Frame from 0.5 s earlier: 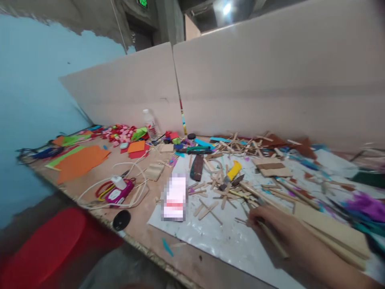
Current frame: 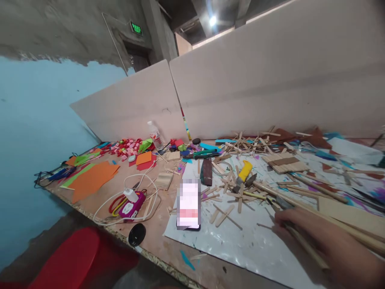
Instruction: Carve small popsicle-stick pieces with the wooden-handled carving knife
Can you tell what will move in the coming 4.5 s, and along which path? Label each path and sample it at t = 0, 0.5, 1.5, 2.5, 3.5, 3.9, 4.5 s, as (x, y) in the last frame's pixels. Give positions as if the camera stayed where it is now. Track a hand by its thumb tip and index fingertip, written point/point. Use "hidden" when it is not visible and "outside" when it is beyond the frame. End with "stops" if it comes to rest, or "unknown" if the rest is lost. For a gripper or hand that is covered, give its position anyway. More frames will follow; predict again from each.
wooden-handled carving knife: (298, 237) (268, 218) (260, 208) stops
popsicle-stick cross piece: (225, 215) (225, 215) (227, 210) (244, 208) (254, 227) (253, 203) (254, 201)
right hand: (289, 231)/(274, 222) (278, 215)/(259, 204) (258, 201)/(259, 216) (256, 212)/(250, 204) (254, 223)/(245, 221) (255, 204)/(257, 222) (257, 205)/(261, 223)

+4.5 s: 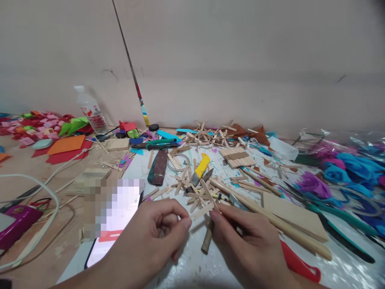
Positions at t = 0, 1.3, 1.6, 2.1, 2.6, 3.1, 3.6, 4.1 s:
popsicle-stick cross piece: (208, 206) (204, 226) (204, 226) (201, 227) (199, 225) (200, 227) (199, 222) (198, 229)
left hand: (202, 223)/(189, 238) (213, 231)/(197, 250) (213, 233)/(197, 252) (204, 236)/(194, 268) (203, 233)/(184, 269) (201, 238)/(184, 271) (204, 224)/(194, 255) (207, 232)/(197, 262)
right hand: (211, 212)/(212, 233) (207, 234)/(210, 264) (205, 231)/(210, 259) (204, 228)/(210, 259) (206, 237)/(200, 256) (193, 250)/(195, 253) (207, 239)/(201, 256) (209, 251)/(195, 265)

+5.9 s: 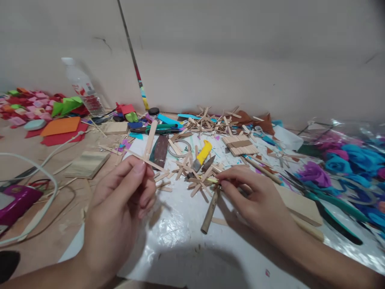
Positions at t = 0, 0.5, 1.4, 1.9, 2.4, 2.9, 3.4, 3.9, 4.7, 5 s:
popsicle-stick cross piece: (146, 159) (138, 156) (173, 178) (180, 178) (184, 183) (187, 186) (190, 191) stops
popsicle-stick cross piece with thin axle: (200, 183) (200, 183) (213, 194) (217, 214) (213, 214) (213, 201) (212, 196) stops
left hand: (159, 161)/(150, 182) (143, 154)/(141, 183) (177, 174)/(166, 203) (185, 180)/(184, 202) (193, 181)/(189, 198) (204, 194)/(193, 205) (201, 200)/(201, 213) (199, 197)/(190, 224) (203, 196)/(199, 212) (204, 197)/(200, 212)
right hand: (224, 180)/(216, 185) (211, 189)/(201, 186) (227, 196)/(217, 202) (238, 213)/(218, 211) (232, 214)/(216, 211) (224, 204)/(214, 208) (215, 200)/(209, 212) (213, 204)/(208, 217) stops

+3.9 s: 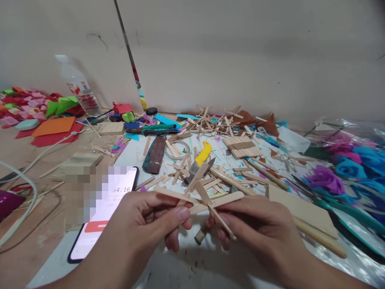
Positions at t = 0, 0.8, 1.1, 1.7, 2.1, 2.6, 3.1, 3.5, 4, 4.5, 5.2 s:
popsicle-stick cross piece: (184, 197) (185, 197) (185, 197) (184, 189) (183, 190) (183, 194) (183, 200) (183, 205) (184, 203) stops
left hand: (195, 207)/(184, 240) (200, 206)/(195, 224) (200, 208)/(196, 224) (195, 196)/(192, 225) (197, 200)/(189, 233) (201, 204)/(193, 228) (199, 211)/(193, 240) (200, 214)/(197, 246) (199, 214)/(193, 246) (197, 212)/(194, 240) (198, 212)/(190, 240)
right hand: (211, 216)/(205, 230) (210, 213)/(206, 226) (210, 215)/(207, 227) (211, 226)/(210, 224) (213, 232)/(205, 225) (213, 228)/(206, 233) (211, 231)/(205, 242) (216, 234)/(209, 249) (208, 233)/(196, 240) (208, 237)/(200, 243) (209, 245)/(202, 241)

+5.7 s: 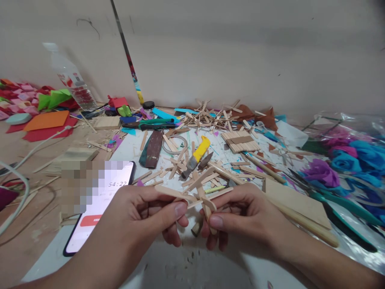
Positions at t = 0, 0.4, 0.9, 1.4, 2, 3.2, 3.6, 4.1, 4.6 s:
left hand: (193, 203)/(189, 228) (193, 203)/(190, 227) (194, 203)/(191, 224) (194, 202)/(188, 226) (193, 201)/(191, 219) (192, 203)/(191, 220) (192, 202)/(191, 218) (191, 203)/(190, 220) (191, 202)/(188, 223)
right hand: (205, 236)/(201, 232) (205, 236)/(202, 232) (205, 240)/(201, 229) (204, 235)/(199, 225) (205, 230)/(201, 225) (205, 224)/(202, 226) (206, 228)/(202, 226) stops

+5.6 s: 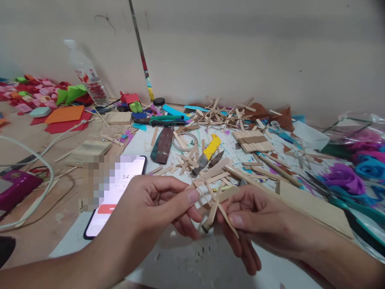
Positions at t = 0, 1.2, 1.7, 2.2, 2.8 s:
popsicle-stick cross piece with thin axle: (216, 201) (225, 201) (221, 207) stops
left hand: (205, 190)/(199, 212) (211, 214)/(206, 223) (228, 222)/(211, 228) unknown
right hand: (225, 218)/(221, 231) (229, 216)/(235, 246) (227, 221)/(207, 233) (220, 221)/(205, 246) (226, 224)/(201, 247)

